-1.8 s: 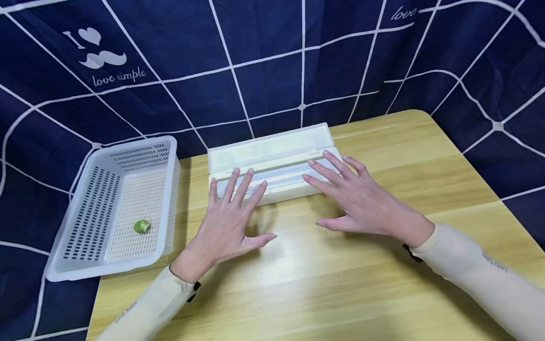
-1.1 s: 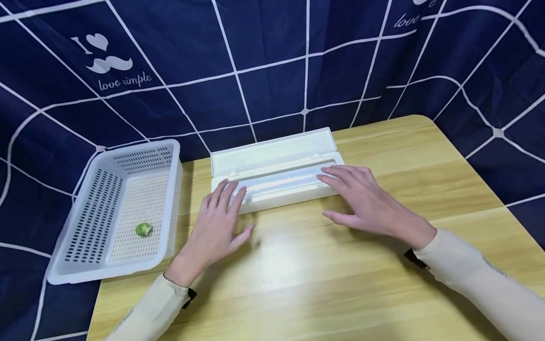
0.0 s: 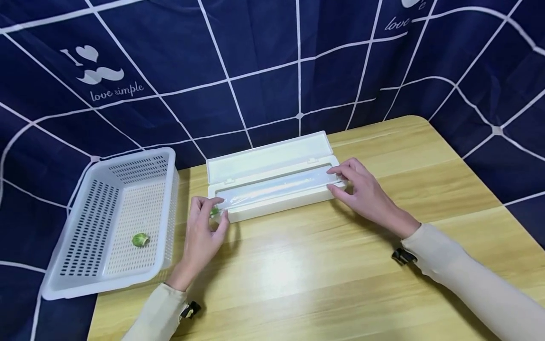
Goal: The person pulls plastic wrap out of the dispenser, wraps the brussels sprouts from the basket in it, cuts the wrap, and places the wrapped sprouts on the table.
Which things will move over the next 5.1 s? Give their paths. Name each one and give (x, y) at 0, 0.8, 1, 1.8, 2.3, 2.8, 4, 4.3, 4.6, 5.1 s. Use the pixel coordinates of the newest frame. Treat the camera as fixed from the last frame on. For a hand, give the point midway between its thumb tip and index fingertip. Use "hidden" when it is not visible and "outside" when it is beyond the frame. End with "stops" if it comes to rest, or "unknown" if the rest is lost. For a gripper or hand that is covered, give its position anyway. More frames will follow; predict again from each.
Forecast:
left hand: (231, 208) (228, 207) (226, 208) (229, 208) (229, 208) (230, 208) (233, 202) (231, 202) (229, 199) (226, 198)
right hand: (338, 181) (338, 179) (339, 178) (339, 176) (341, 172) (340, 167) (338, 162) stops

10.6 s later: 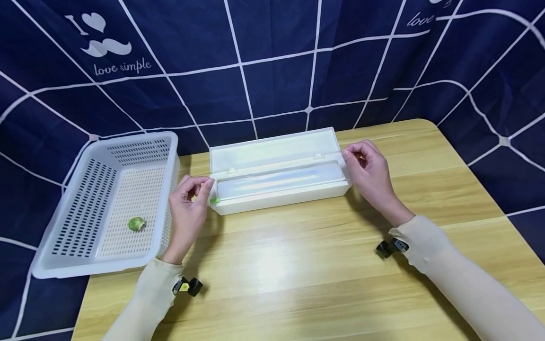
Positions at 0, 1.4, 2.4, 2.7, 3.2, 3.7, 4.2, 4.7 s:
left hand: (219, 182) (214, 179) (212, 178) (210, 178) (209, 176) (207, 174) stops
right hand: (353, 153) (357, 151) (361, 149) (360, 148) (362, 145) (364, 145) (365, 143) (367, 141)

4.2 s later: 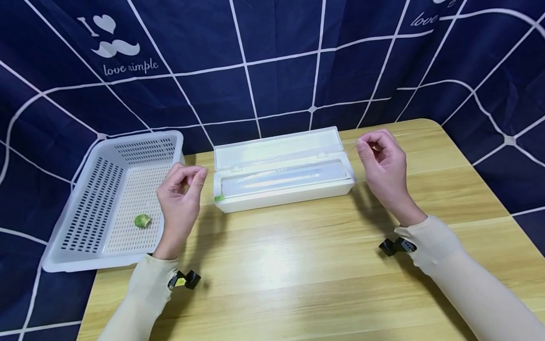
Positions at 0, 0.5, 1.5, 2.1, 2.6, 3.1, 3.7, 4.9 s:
left hand: (211, 171) (210, 169) (207, 166) (204, 165) (203, 162) (201, 161) (198, 160) (191, 159)
right hand: (369, 142) (370, 140) (374, 138) (377, 136) (379, 134) (383, 133) (385, 131) (391, 127)

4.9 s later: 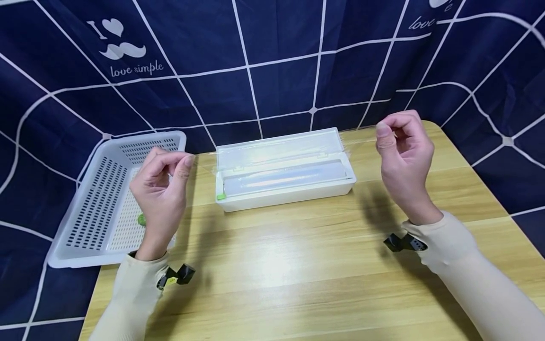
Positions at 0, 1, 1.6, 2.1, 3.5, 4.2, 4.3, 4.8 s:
clear plastic wrap: (285, 164) (285, 163) (286, 164) (289, 163) (290, 184) (292, 198) (293, 200) (293, 207)
left hand: (195, 157) (189, 158) (186, 158) (184, 158) (193, 217) (207, 259) (212, 264) (236, 282)
right hand: (389, 126) (396, 123) (401, 121) (405, 120) (421, 147) (427, 161) (428, 162) (428, 166)

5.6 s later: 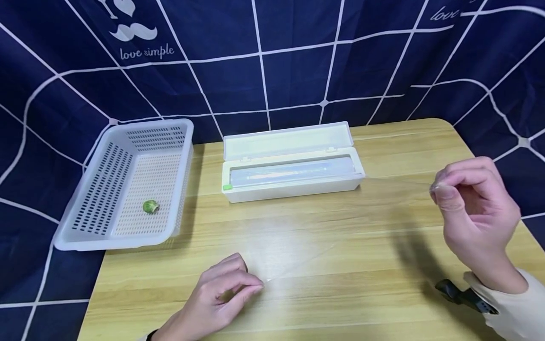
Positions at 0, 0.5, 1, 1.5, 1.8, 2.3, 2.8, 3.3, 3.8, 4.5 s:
clear plastic wrap: (312, 212) (314, 220) (311, 226) (308, 231) (305, 233) (304, 233) (302, 233) stops
left hand: (266, 293) (259, 298) (256, 299) (246, 301) (244, 302) (250, 299) (250, 294) (248, 290) (246, 292) (242, 292)
right hand: (449, 184) (445, 215) (438, 241) (426, 265) (414, 274) (401, 277) (389, 277) (384, 274) (392, 277) (399, 277)

